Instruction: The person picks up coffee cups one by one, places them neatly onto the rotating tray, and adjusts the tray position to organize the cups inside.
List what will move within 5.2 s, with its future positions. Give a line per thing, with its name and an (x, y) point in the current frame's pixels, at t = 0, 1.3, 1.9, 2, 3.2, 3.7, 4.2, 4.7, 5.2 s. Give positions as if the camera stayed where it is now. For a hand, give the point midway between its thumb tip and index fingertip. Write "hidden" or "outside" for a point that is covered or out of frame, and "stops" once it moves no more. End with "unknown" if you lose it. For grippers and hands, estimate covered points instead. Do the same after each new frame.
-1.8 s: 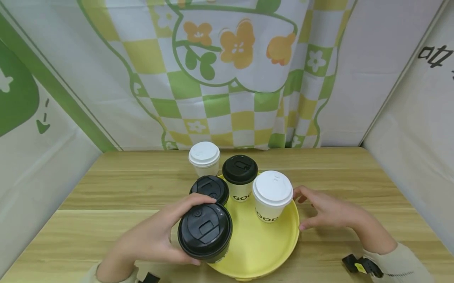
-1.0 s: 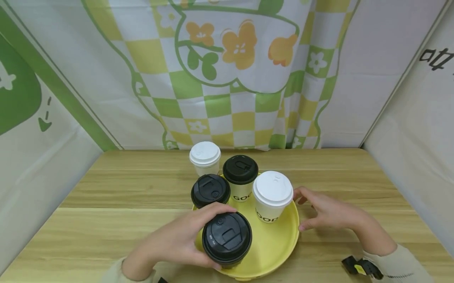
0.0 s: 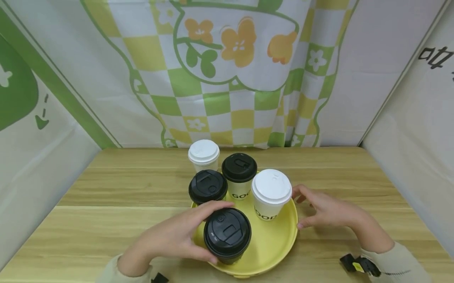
white MOMO cup with white lid: (204, 157) (204, 157) (204, 157) (204, 157) (205, 157) (204, 157) (191, 160) (178, 166) (170, 175)
left hand: (219, 230) (190, 175) (184, 148) (184, 148) (199, 153) (199, 154) (186, 154) (173, 158) (165, 168)

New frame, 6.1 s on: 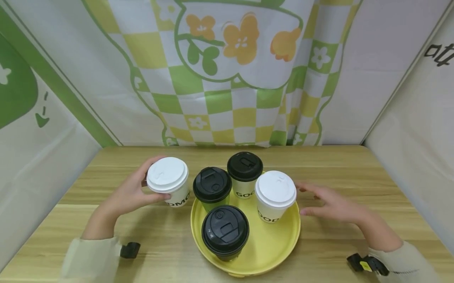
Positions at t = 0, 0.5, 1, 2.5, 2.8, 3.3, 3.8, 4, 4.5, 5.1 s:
dark coffee cup with black lid: (226, 233) (226, 233) (226, 233) (212, 220) (211, 218) (211, 218) (211, 218) (211, 217) (210, 212) (209, 204)
white GOOD cup with white lid: (275, 196) (275, 196) (275, 196) (277, 210) (277, 212) (277, 212) (277, 212) (277, 213) (276, 217) (272, 222)
green coffee cup with black lid: (213, 189) (213, 189) (213, 189) (224, 178) (225, 177) (226, 178) (226, 178) (226, 177) (230, 176) (237, 175)
white coffee cup with black lid: (245, 175) (245, 175) (245, 175) (261, 176) (262, 176) (262, 177) (262, 177) (263, 177) (267, 179) (273, 182)
right hand: (286, 195) (276, 173) (273, 183) (284, 205) (285, 204) (280, 179) (276, 186) (277, 187) (280, 193) (285, 203)

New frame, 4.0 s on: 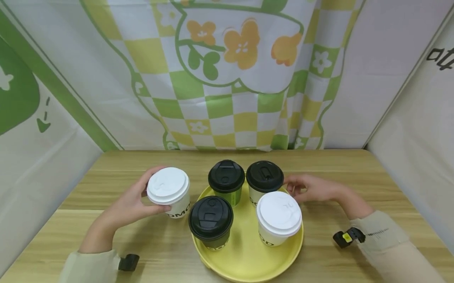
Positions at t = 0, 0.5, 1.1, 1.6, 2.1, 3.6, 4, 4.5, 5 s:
dark coffee cup with black lid: (211, 222) (210, 217) (210, 210) (210, 206) (210, 206) (214, 198) (215, 195) (217, 191) (217, 191)
white MOMO cup with white lid: (170, 192) (169, 192) (169, 192) (168, 193) (168, 193) (167, 196) (171, 199) (182, 208) (199, 221)
white GOOD cup with white lid: (278, 218) (277, 222) (273, 228) (271, 230) (271, 230) (263, 235) stops
green coffee cup with black lid: (227, 182) (231, 180) (238, 179) (241, 178) (241, 178) (250, 179) (252, 179) stops
white coffee cup with black lid: (264, 182) (268, 183) (274, 187) (277, 190) (277, 190) (282, 198) (283, 201) stops
left hand: (166, 185) (165, 186) (165, 187) (163, 187) (163, 187) (162, 192) (166, 196) (177, 205) (194, 216)
right hand: (278, 191) (282, 198) (286, 208) (288, 213) (289, 202) (287, 212) (288, 218) (290, 221) (289, 221)

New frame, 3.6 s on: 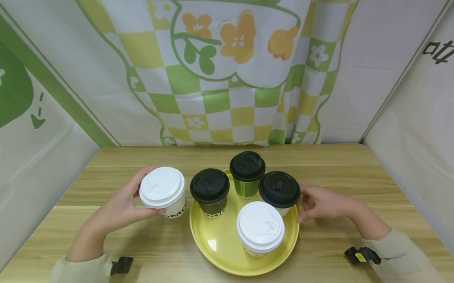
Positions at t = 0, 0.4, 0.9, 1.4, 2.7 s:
white MOMO cup with white lid: (165, 192) (168, 194) (179, 204) (196, 216) (210, 223)
left hand: (159, 187) (163, 191) (174, 200) (191, 211) (205, 218)

